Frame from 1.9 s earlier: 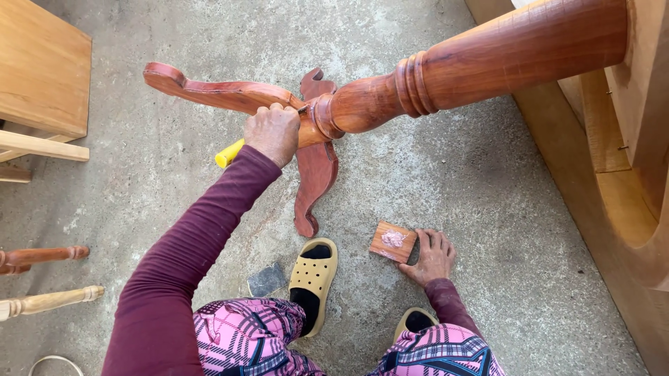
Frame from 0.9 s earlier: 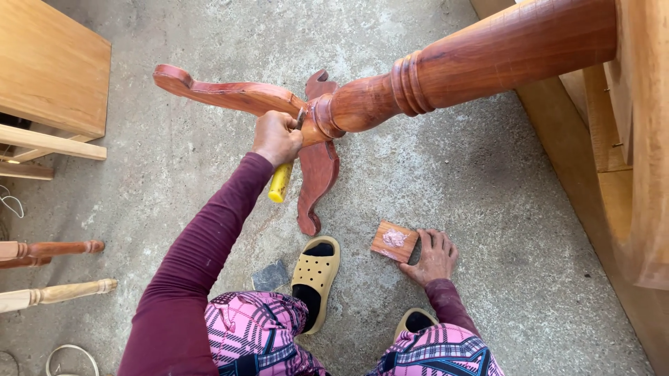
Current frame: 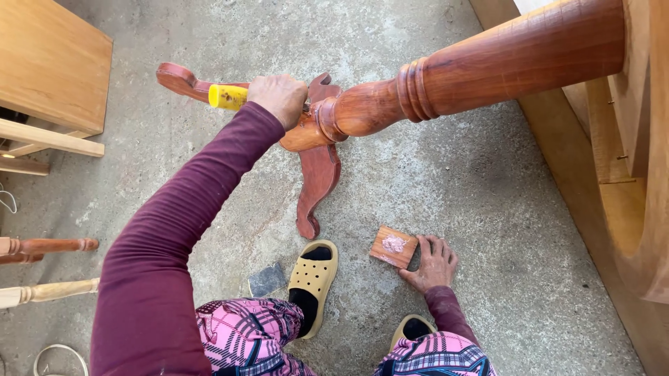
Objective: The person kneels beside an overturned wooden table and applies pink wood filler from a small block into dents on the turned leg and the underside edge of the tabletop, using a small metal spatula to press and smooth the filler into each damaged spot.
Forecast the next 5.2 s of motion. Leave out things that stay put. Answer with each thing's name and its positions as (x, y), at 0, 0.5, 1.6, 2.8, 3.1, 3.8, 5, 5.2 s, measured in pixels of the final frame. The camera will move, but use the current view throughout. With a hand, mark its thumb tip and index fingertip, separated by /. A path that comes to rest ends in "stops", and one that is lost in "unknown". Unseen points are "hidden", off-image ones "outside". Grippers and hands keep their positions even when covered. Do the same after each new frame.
yellow-handled metal chisel (spatula): (261, 102) (264, 97) (275, 73) (266, 78) (269, 75) (267, 79) (250, 101) (239, 72)
left hand: (295, 108)/(295, 104) (296, 107)/(295, 99) (309, 86)/(316, 82) (295, 95)/(296, 91) (305, 90)/(311, 85) (304, 84)/(299, 86) (282, 98)/(283, 97) (272, 84)/(282, 83)

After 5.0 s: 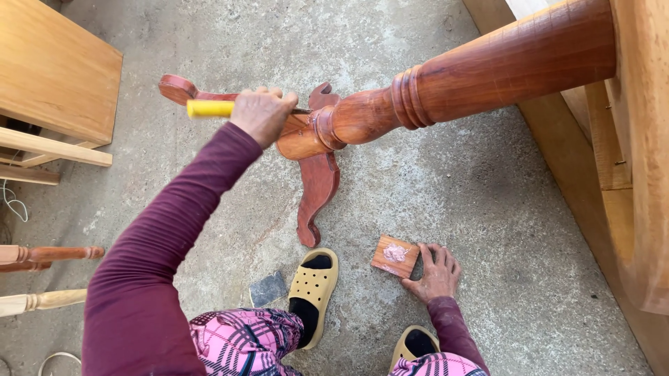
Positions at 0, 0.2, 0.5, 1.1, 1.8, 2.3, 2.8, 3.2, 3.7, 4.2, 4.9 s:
yellow-handled metal chisel (spatula): (249, 110) (239, 81) (256, 73) (282, 49) (291, 57) (290, 62) (258, 41) (250, 67) (270, 69) (304, 67) (301, 79)
small wooden block with pink filler: (395, 257) (395, 257) (393, 254) (451, 318) (440, 337) (431, 335) (436, 328) (457, 266) (378, 191) (370, 195) (378, 192)
left hand: (280, 106)/(281, 105) (270, 93)/(280, 92) (275, 101)/(288, 103) (285, 87)/(289, 94) (291, 92)/(292, 98) (292, 94)/(293, 101) (282, 72)/(284, 77) (272, 84)/(285, 86) (294, 101)/(297, 93) (326, 97)/(313, 98) (319, 106)/(316, 110)
right hand: (404, 284)/(421, 245) (404, 286)/(422, 247) (403, 282)/(420, 243) (442, 349)/(493, 330) (428, 367)/(481, 358) (419, 365)/(471, 352) (425, 358)/(481, 348) (449, 320)/(506, 271) (373, 238)/(419, 188) (363, 229)/(411, 184) (369, 224)/(418, 180)

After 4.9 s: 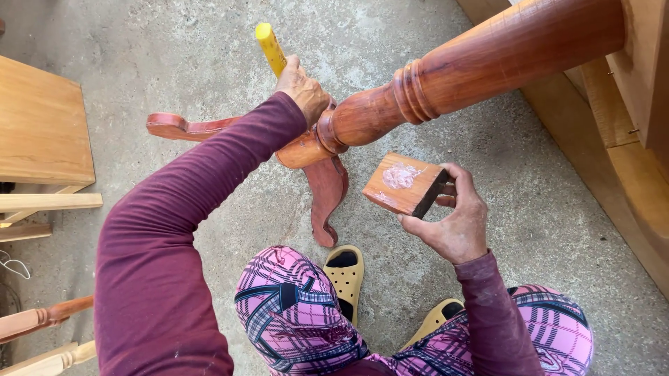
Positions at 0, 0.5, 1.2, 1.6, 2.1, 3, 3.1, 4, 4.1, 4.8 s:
yellow-handled metal chisel (spatula): (290, 81) (294, 84) (290, 93) (284, 93) (268, 107) (271, 99) (274, 95) (262, 123) (266, 121) (259, 109)
left hand: (315, 105)/(311, 110) (314, 110)/(315, 113) (310, 113)/(305, 110) (305, 114)/(299, 114) (294, 122)/(286, 123) (300, 111)/(292, 118) (304, 111)/(296, 118) (294, 131)/(292, 130) (298, 128)/(298, 126) (292, 125)/(284, 129)
right hand: (402, 217)/(441, 164) (403, 215)/(443, 164) (402, 214)/(444, 161) (403, 213)/(445, 162) (396, 208)/(438, 157) stops

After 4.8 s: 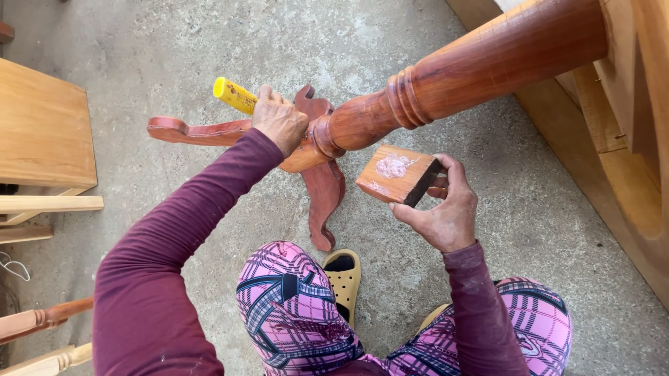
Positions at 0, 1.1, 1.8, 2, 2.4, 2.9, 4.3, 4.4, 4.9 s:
yellow-handled metal chisel (spatula): (263, 111) (295, 96) (288, 97) (290, 101) (286, 92) (279, 86) (333, 174) (361, 174) (475, 206)
small wooden block with pink filler: (398, 175) (399, 177) (401, 179) (404, 180) (406, 178) (406, 177) (510, 235) (557, 258) outside
left hand: (295, 127)/(288, 131) (316, 124)/(304, 117) (305, 127)/(300, 120) (312, 120)/(302, 118) (309, 115)/(302, 114) (303, 108)/(286, 109) (363, 168)/(374, 136) (391, 174)/(408, 141) (519, 232)/(552, 204)
right hand: (394, 205)/(434, 156) (396, 207)/(436, 156) (398, 208)/(440, 157) (399, 208)/(440, 157) (401, 208)/(442, 157) (400, 207)/(442, 156) (538, 294)/(578, 189) (599, 329)/(629, 209) outside

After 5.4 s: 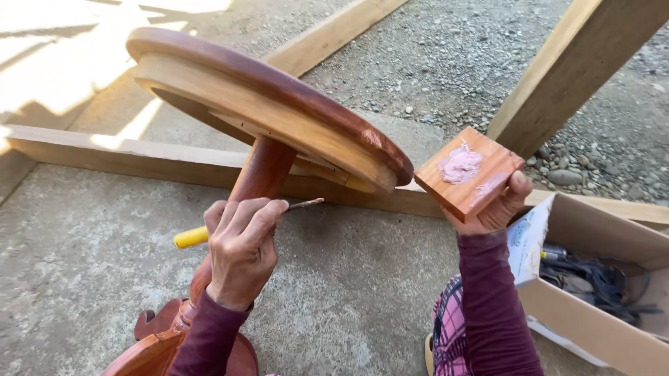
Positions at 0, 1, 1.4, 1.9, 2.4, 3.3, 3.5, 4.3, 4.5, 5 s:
yellow-handled metal chisel (spatula): (249, 220) (267, 185) (265, 184) (261, 186) (243, 193) (336, 246) (330, 238) (336, 241) (336, 240) (324, 249)
small wooden block with pink filler: (468, 173) (416, 195) (415, 199) (418, 205) (411, 205) (435, 191) (442, 198) (439, 204) (437, 204) (440, 210)
left hand: (270, 218)/(279, 203) (303, 180)/(309, 181) (303, 182)/(308, 179) (299, 179)/(304, 179) (289, 184)/(282, 180) (361, 258)/(378, 212) (370, 247)/(377, 220) (382, 244)/(377, 245) (382, 247)/(377, 249) (371, 251)/(360, 253)
right hand: (517, 176)/(498, 144) (454, 190)/(425, 168) (454, 193)/(422, 171) (457, 199)/(433, 173) (449, 201)/(420, 177) (459, 221)/(455, 151) (445, 234)/(464, 159) (427, 242)/(466, 174) (424, 242)/(464, 172) (434, 248)/(463, 179)

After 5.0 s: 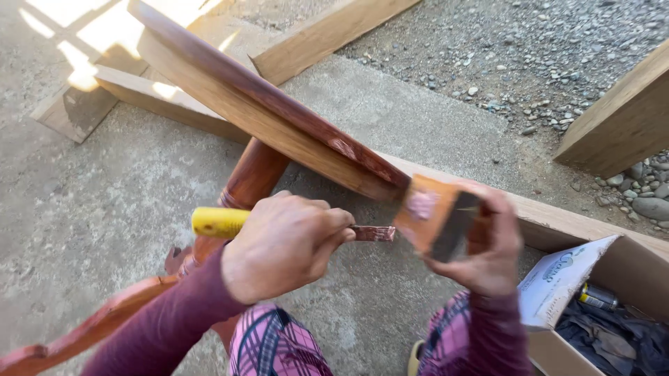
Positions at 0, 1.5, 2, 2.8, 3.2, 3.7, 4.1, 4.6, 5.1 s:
yellow-handled metal chisel (spatula): (293, 228) (322, 256) (308, 242) (301, 229) (299, 224) (301, 222) (305, 226) (269, 241) (226, 196)
small wooden block with pink filler: (435, 217) (409, 127) (408, 134) (407, 138) (404, 139) (405, 139) (407, 139) stops
left hand: (341, 242)/(331, 241) (313, 237)/(310, 209) (330, 221)/(323, 192) (322, 209)/(323, 176) (320, 209)/(324, 175) (319, 207)/(324, 172) (320, 217)/(328, 179) (297, 227)/(308, 198) (291, 179)/(308, 169)
right hand: (418, 257)/(471, 188) (424, 143)/(433, 123) (413, 150)/(437, 126) (410, 153)/(436, 130) (408, 154)/(435, 131) (410, 156)/(436, 130) (414, 155)/(438, 130) (412, 160)/(443, 134) (413, 159)/(441, 135)

